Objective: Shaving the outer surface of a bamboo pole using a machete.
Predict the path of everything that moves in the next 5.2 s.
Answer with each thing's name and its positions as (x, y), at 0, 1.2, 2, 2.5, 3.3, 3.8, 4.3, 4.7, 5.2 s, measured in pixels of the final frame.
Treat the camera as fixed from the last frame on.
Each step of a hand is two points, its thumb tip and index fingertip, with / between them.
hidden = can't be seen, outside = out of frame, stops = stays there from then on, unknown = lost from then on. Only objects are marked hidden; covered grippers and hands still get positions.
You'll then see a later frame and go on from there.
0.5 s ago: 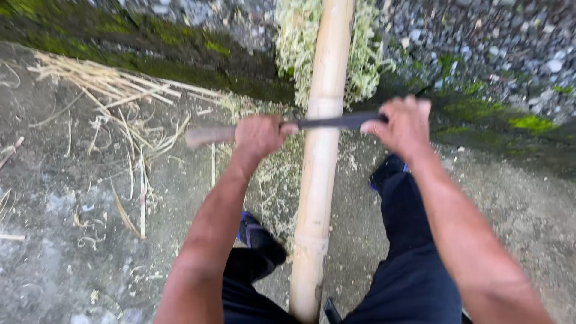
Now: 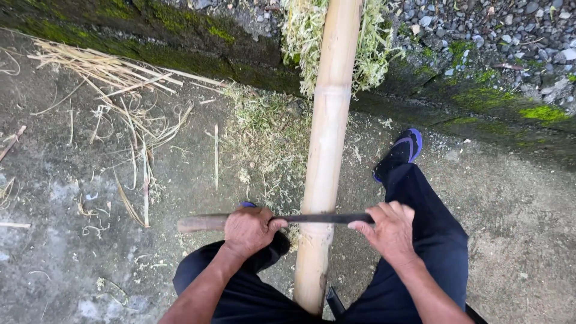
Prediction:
machete with dark blade: (286, 220) (286, 216) (303, 136) (293, 223) (290, 220) (295, 235) (290, 240) stops
left hand: (286, 217)/(265, 220) (286, 216)/(265, 219) (312, 136)/(287, 147) (302, 225)/(280, 235) (294, 232)/(273, 237) (297, 232)/(276, 238) (289, 239)/(274, 234) (281, 245)/(279, 248) (287, 245)/(285, 246)
right hand: (350, 221)/(370, 210) (347, 227)/(370, 215) (370, 138)/(382, 133) (357, 222)/(369, 210) (357, 238)/(375, 225) (361, 246)/(380, 235) (358, 247)/(375, 232) (346, 236)/(359, 226) (344, 239)/(355, 229)

